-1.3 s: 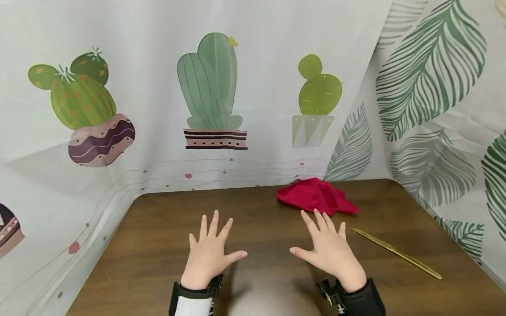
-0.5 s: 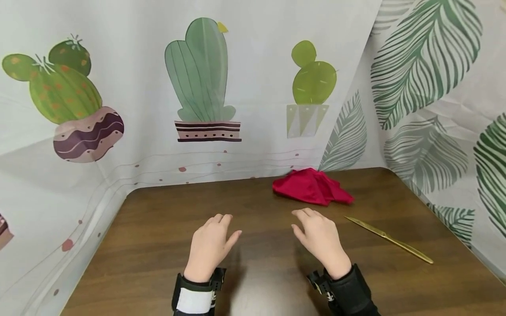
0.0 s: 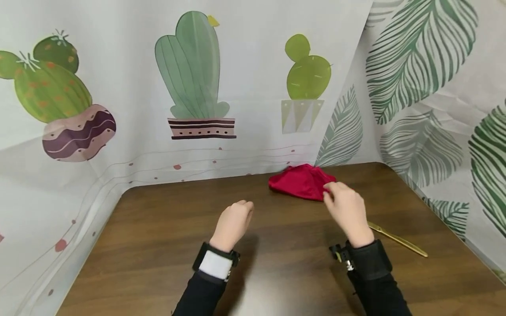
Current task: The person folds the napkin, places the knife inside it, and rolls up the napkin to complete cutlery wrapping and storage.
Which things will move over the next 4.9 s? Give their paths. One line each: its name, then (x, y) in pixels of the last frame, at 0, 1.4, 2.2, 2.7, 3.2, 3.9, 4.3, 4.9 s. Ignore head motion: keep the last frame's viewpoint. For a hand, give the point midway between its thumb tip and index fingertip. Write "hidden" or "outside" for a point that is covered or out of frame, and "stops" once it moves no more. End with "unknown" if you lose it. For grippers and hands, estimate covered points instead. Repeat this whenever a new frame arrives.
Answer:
red cloth napkin: (304, 182) (306, 182) (294, 196) (279, 206) (257, 226) (258, 238) (258, 237) (249, 246)
left hand: (248, 211) (312, 204) (275, 204) (232, 210) (194, 225) (187, 245) (184, 254) (188, 281)
right hand: (322, 189) (337, 195) (321, 186) (325, 186) (333, 197) (333, 228) (321, 210) (283, 208)

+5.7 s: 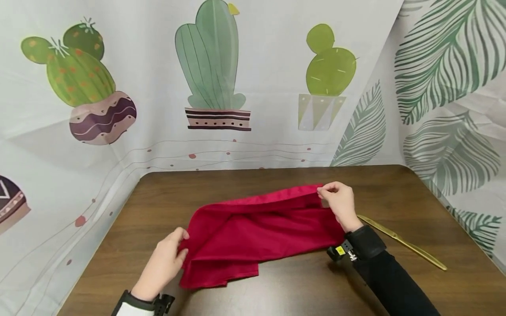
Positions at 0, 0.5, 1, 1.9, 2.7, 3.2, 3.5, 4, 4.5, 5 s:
red cloth napkin: (259, 233) (269, 244) (275, 252) (274, 235) (272, 233) (270, 222) (270, 212) (273, 207) (269, 206) (268, 205)
left hand: (184, 244) (168, 233) (170, 220) (205, 196) (212, 265) (212, 252) (214, 237) (210, 236) (223, 254) (228, 246)
right hand: (315, 189) (360, 202) (376, 199) (334, 187) (330, 261) (326, 250) (323, 237) (343, 221) (354, 244) (351, 216)

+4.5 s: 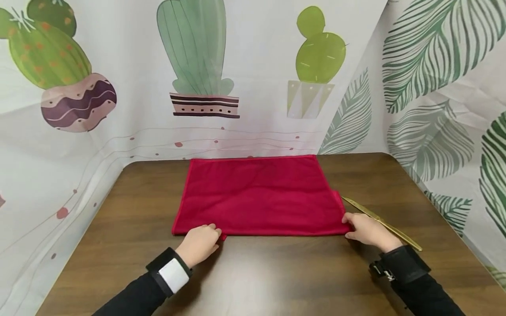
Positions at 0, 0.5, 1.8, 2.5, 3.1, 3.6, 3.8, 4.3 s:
red cloth napkin: (259, 195) (258, 194) (261, 208) (262, 207) (265, 220) (266, 227) stops
left hand: (213, 243) (218, 235) (169, 269) (186, 264) (181, 282) (190, 272) (199, 241) (202, 236)
right hand: (340, 230) (337, 203) (329, 194) (343, 250) (355, 284) (347, 275) (332, 241) (321, 231)

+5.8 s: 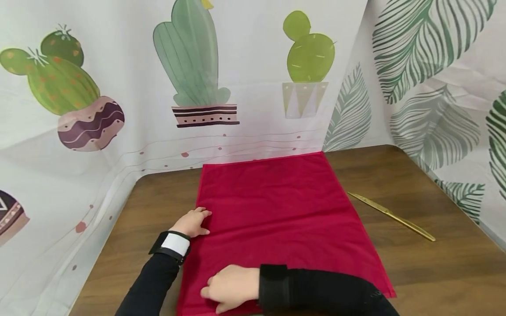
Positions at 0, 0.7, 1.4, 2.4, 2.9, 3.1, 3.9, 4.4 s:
red cloth napkin: (275, 228) (276, 224) (277, 228) (299, 243) (286, 236) (288, 239) (280, 230) (281, 231)
left hand: (206, 223) (206, 224) (199, 222) (183, 227) (166, 248) (160, 259) (155, 259) (152, 260)
right hand: (212, 304) outside (206, 306) outside (334, 274) (320, 210) (281, 172) (281, 180)

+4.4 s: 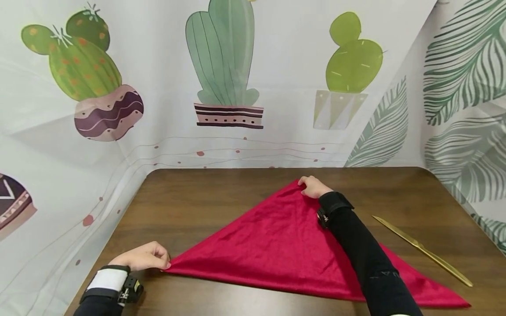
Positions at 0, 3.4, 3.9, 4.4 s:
red cloth napkin: (296, 246) (277, 234) stops
right hand: (296, 188) (409, 257) (323, 266) (283, 278)

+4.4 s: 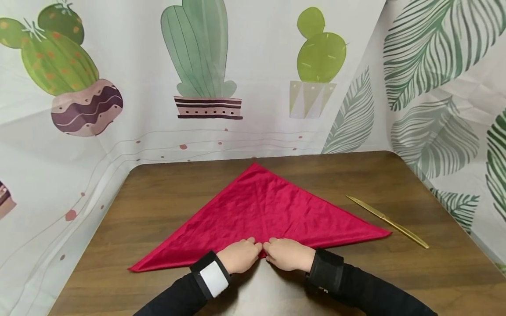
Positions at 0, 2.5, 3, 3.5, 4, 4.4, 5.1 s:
left hand: (252, 255) (131, 267) (133, 269) (168, 250) (242, 245) (241, 245) (251, 216)
right hand: (264, 257) (380, 234) unknown

